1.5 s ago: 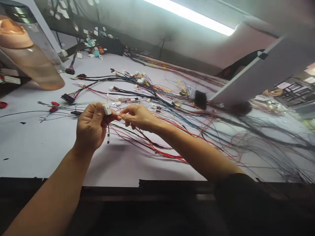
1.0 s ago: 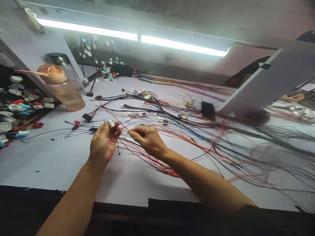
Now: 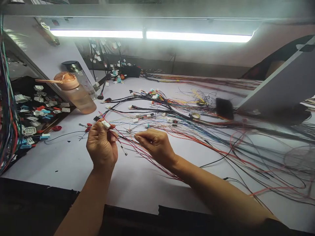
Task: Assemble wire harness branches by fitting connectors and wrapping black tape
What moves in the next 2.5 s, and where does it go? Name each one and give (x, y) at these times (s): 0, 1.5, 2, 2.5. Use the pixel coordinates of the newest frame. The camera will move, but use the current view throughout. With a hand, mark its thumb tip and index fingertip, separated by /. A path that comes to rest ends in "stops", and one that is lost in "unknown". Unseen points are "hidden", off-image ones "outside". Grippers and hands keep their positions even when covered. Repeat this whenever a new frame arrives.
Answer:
white connector housing: (106, 125) (129, 127) (131, 129) (133, 129)
orange-red wire branch: (160, 167) (144, 152) stops
left hand: (101, 123)/(105, 124) (129, 129)/(128, 125) (131, 131)/(130, 127) (131, 131)/(130, 127)

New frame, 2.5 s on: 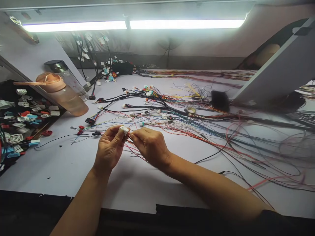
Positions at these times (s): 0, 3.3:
right hand: (131, 135)/(134, 140) (239, 112)/(234, 109)

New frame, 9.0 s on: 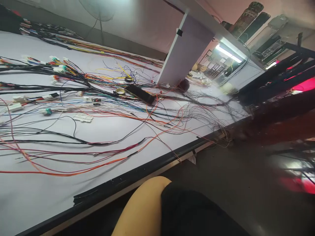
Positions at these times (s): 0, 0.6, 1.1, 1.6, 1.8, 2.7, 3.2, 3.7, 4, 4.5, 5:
white connector housing: hidden hidden outside outside outside outside outside outside outside (0, 150) (3, 150)
orange-red wire branch: hidden hidden (72, 175) (78, 186) (77, 188) (79, 186) (88, 194) (86, 206) (83, 212) (80, 214) (77, 215)
dark red wire branch: (94, 154) (68, 158) (72, 152) (75, 152) (74, 153) (83, 162) (96, 151) (103, 147) (103, 145) (103, 146) (102, 148)

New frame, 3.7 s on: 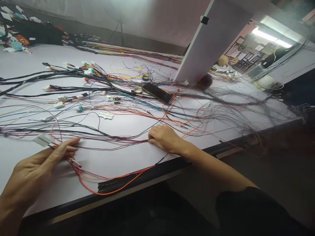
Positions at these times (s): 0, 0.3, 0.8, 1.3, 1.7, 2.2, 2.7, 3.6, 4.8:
white connector housing: (43, 140) (49, 136) (51, 137) (53, 137) (54, 135) (109, 122) (107, 125) (106, 123) (93, 125)
orange-red wire branch: (108, 191) (106, 197) (103, 197) (101, 198) (106, 198) (127, 190) (127, 188) (121, 189) (116, 188)
dark red wire branch: (123, 142) (123, 141) (122, 142) (122, 144) (123, 138) (128, 134) (122, 136) (121, 137) (120, 134)
left hand: (69, 146)/(75, 147) (73, 141)/(77, 135) unknown
right hand: (150, 141)/(151, 141) (150, 139)/(151, 139) (149, 138)/(148, 138) (150, 140)/(147, 140) (149, 131)/(146, 133) (144, 130)/(140, 132) (133, 135)/(129, 133) (133, 134)/(128, 130) (132, 125)/(132, 124)

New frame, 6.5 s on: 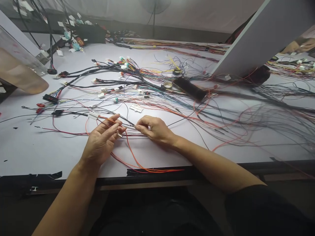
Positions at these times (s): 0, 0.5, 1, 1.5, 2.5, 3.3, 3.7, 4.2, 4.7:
white connector housing: (93, 116) (94, 117) (95, 112) (91, 116) (87, 120) (92, 120) stops
left hand: (119, 126)/(119, 116) (121, 126)/(120, 119) (121, 128)/(118, 117) (121, 126)/(116, 118) (125, 127)/(117, 120) (125, 127)/(118, 120) (126, 127)/(119, 121) (126, 127)/(120, 122) (128, 128)/(122, 123)
right hand: (136, 127)/(137, 130) (135, 130)/(137, 133) (135, 131)/(137, 134) (134, 134)/(135, 138) (135, 133)/(136, 136) (135, 131)/(137, 135) (135, 131)/(139, 136) stops

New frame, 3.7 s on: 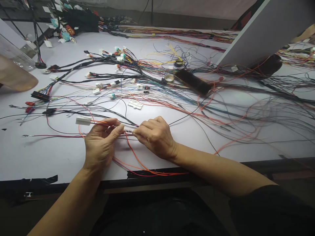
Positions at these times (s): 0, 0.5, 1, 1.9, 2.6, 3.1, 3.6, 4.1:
white connector housing: (83, 121) (83, 120) (86, 120) (91, 123) (83, 120) (85, 119) (85, 120) (99, 121)
orange-red wire branch: (145, 171) (145, 171) (146, 172) (128, 173) (133, 178) (141, 174) stops
dark red wire branch: (131, 135) (131, 135) (131, 135) (129, 140) (125, 138) (129, 134) stops
left hand: (124, 127)/(116, 120) (124, 127)/(117, 121) (126, 128)/(119, 122) (121, 131)/(116, 128) (119, 128)/(116, 124) (123, 127)/(117, 122) (123, 128)/(116, 120) (124, 129)/(108, 116)
right hand: (135, 131)/(139, 136) (135, 131)/(139, 136) (135, 133)/(139, 137) (135, 140)/(133, 140) (132, 136)/(134, 139) (133, 132)/(135, 138) stops

